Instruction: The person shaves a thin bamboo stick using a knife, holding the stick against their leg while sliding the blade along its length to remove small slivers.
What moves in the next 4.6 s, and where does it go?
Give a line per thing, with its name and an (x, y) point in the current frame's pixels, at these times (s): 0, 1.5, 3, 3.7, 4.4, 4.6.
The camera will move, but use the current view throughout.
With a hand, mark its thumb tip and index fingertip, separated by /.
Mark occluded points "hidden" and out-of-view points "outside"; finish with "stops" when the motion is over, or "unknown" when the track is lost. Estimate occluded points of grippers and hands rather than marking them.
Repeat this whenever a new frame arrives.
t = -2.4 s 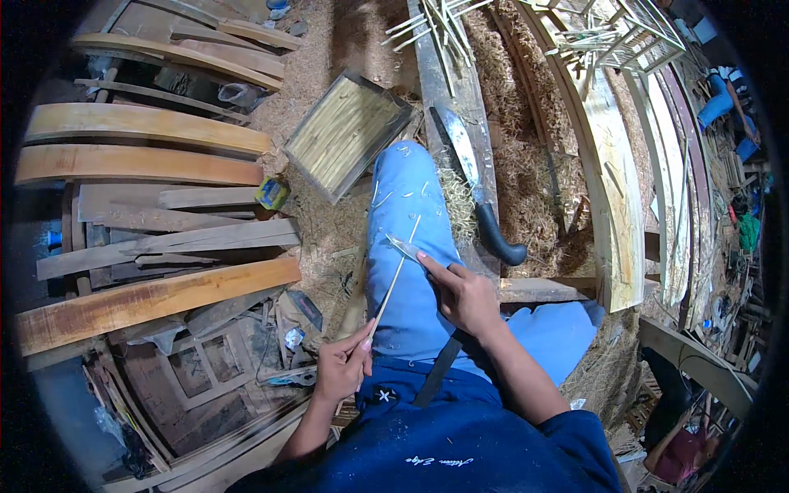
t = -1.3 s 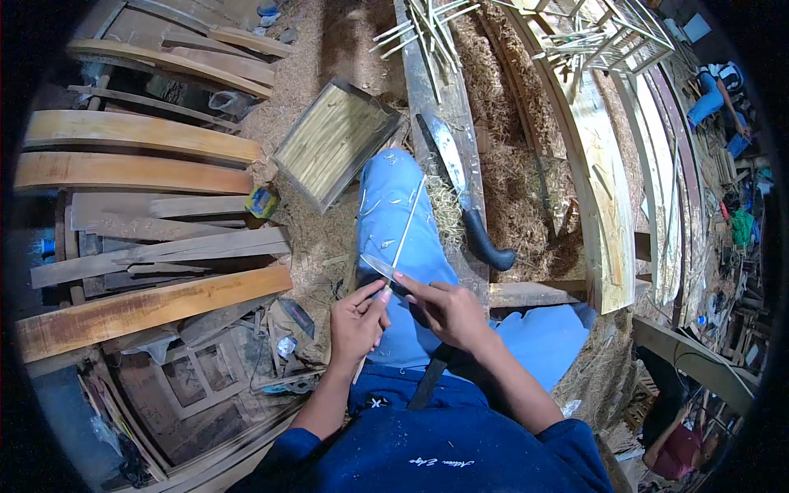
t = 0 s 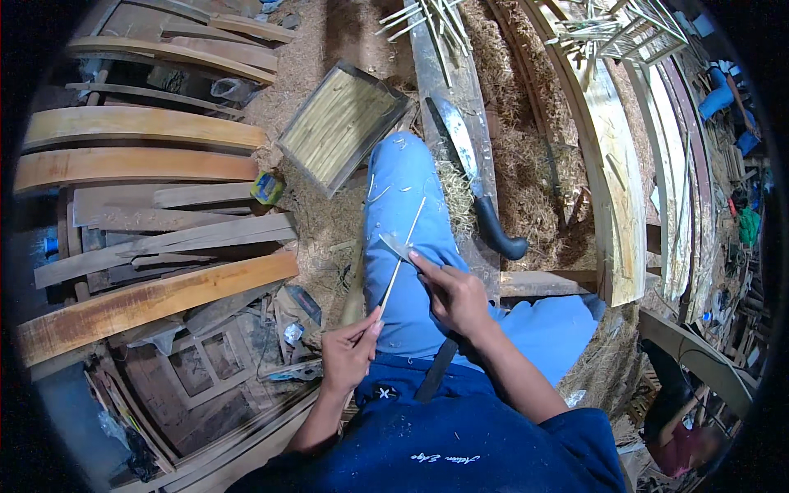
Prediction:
thin bamboo stick: (391, 285) (390, 284) (377, 313) (381, 301) stops
small steel knife: (411, 258) (403, 276) (434, 239) (412, 264) (428, 241) (443, 233)
left hand: (380, 324)/(380, 308) (374, 324)/(379, 309) (366, 339)/(370, 324) (365, 338)/(372, 326) stops
right hand: (428, 285)/(414, 256) (425, 294)/(409, 269) (451, 276)/(433, 243) (440, 278)/(424, 252) (443, 278)/(425, 250) (445, 265)/(436, 234)

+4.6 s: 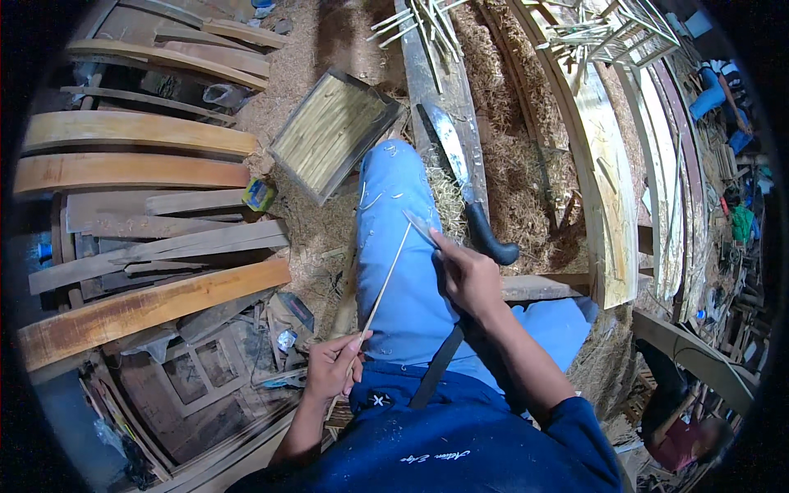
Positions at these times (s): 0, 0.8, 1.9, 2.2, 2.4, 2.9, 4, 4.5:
thin bamboo stick: (375, 308) (390, 260) (386, 281) (390, 265) (389, 274) stops
small steel knife: (433, 240) (394, 275) (402, 262) (399, 278) (407, 265) (400, 282) (455, 258) (435, 268)
left hand: (356, 341)/(369, 334) (388, 276)/(386, 264) (384, 305)/(383, 292) (385, 283)/(388, 277) (384, 292)/(389, 282) (384, 290)/(390, 286) (384, 300)/(391, 290) (384, 287)/(386, 270)
right hand: (436, 272)/(426, 241) (414, 299)/(396, 267) (418, 288)/(406, 258) (415, 301)/(400, 270) (420, 290)/(408, 259) (418, 302)/(404, 269) (451, 277)/(458, 246) (425, 276)/(435, 273)

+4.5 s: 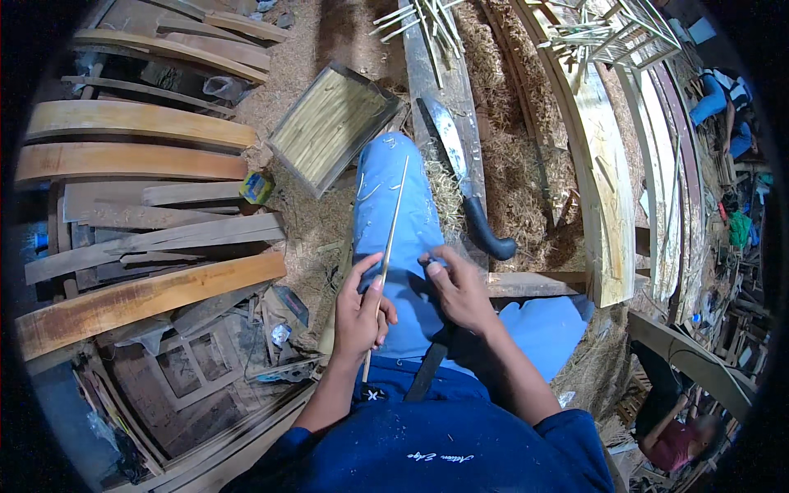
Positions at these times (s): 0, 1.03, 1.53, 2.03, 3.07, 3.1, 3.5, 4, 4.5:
thin bamboo stick: (386, 265) (389, 258) (389, 257) (395, 258) (380, 295) (381, 295) (390, 264) (378, 294) (385, 280)
small steel knife: (433, 261) (463, 224) (451, 247) (425, 251) (413, 254) (414, 255) (413, 255) (413, 258) (417, 250)
left hand: (381, 279)/(383, 262) (388, 274)/(390, 261) (390, 271)/(390, 274) (401, 268)/(397, 273) (380, 324)/(380, 325) (381, 323)/(380, 325) (392, 281)/(392, 285) (376, 321)/(372, 323) (381, 307)/(381, 310)
right hand: (423, 268)/(432, 266) (450, 240)/(445, 231) (437, 261)/(447, 254) (433, 275)/(442, 264) (426, 263)/(431, 266) stops

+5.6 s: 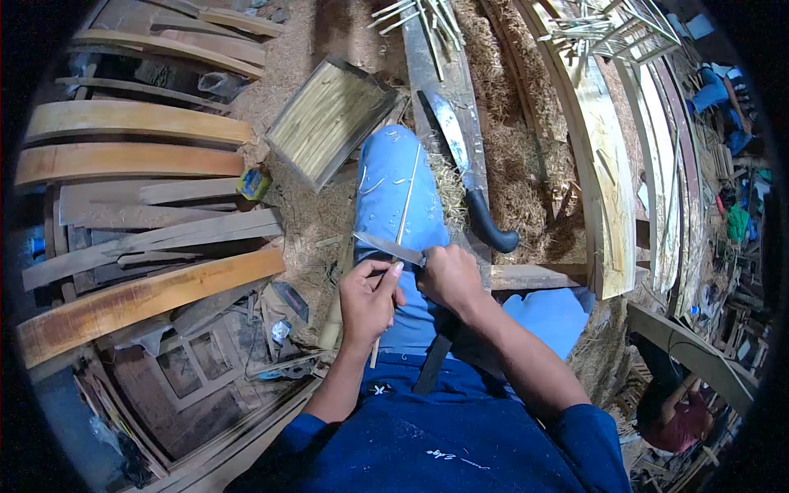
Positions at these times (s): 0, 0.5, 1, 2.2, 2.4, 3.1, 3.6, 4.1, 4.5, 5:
thin bamboo stick: (398, 250) (393, 271) (389, 282) (378, 300) (375, 301) (379, 299) (393, 261) (374, 305) (392, 257) (389, 264)
small steel knife: (414, 258) (420, 248) (419, 244) (421, 242) (419, 246) (418, 246) (414, 256) (419, 245) (417, 256) (421, 249)
left hand: (399, 268)/(399, 271) (391, 292)/(392, 290) (387, 308)/(390, 302) (367, 334)/(374, 329) (366, 334)/(372, 326) (370, 338)/(373, 320) (392, 279)/(394, 265) (368, 336)/(372, 321) (392, 276)/(392, 262) (387, 287)/(390, 272)

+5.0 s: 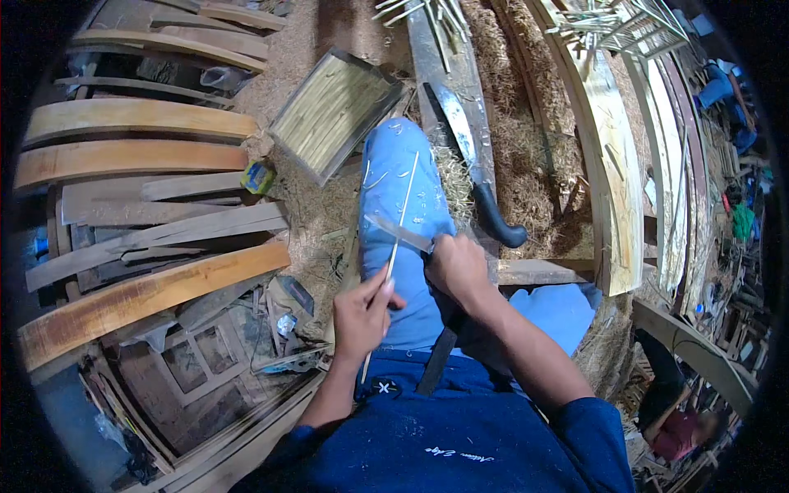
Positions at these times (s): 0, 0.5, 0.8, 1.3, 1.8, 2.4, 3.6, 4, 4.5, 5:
thin bamboo stick: (392, 260) (378, 303) (391, 256) (369, 302) (362, 322) (404, 308) (490, 299) (494, 307) stops
small steel knife: (424, 244) (421, 242) (419, 252) (414, 250) (422, 240) (493, 223) (529, 330) (520, 342) stops
left hand: (390, 284)/(393, 268) (370, 333)/(373, 314) (395, 280)/(392, 260) (364, 341)/(362, 321) (355, 359)/(354, 341) (369, 360)/(375, 341) (498, 299)/(500, 291) (492, 305)/(500, 306) (492, 316)/(496, 321) (492, 320)/(494, 323)
right hand: (438, 255)/(442, 256) (437, 250)/(440, 253) (436, 259)/(441, 261) (433, 254)/(437, 258) (446, 244)/(447, 250) (451, 229)/(443, 241) (532, 333)/(529, 283) (522, 346)/(516, 286) (533, 346)/(531, 291) (527, 344)/(523, 292)

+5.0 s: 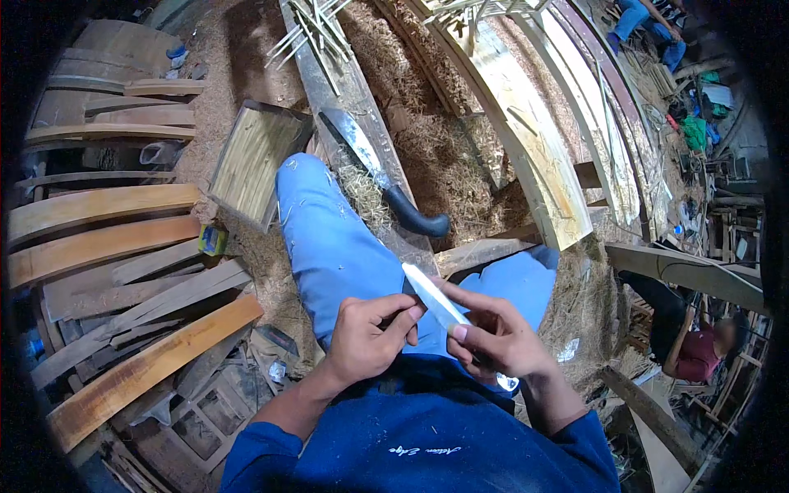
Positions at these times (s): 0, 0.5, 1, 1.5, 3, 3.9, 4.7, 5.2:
thin bamboo stick: (419, 301) (427, 294) (428, 294) (426, 286) (436, 285) (438, 267) stops
small steel knife: (456, 324) (466, 302) (476, 292) (461, 306) (459, 302) (455, 316) (514, 276) (495, 288)
left hand: (417, 309)/(423, 311) (412, 308)/(423, 301) (411, 312)/(420, 307) (411, 308)/(416, 302) (417, 307)/(421, 307) (412, 304)/(413, 294) stops
right hand: (455, 322)/(441, 275) (460, 310)/(445, 271) (473, 304)/(455, 262) (460, 314)/(444, 272) (450, 308)/(427, 287) (458, 312)/(443, 267) (499, 294)/(488, 239) (501, 288)/(494, 238)

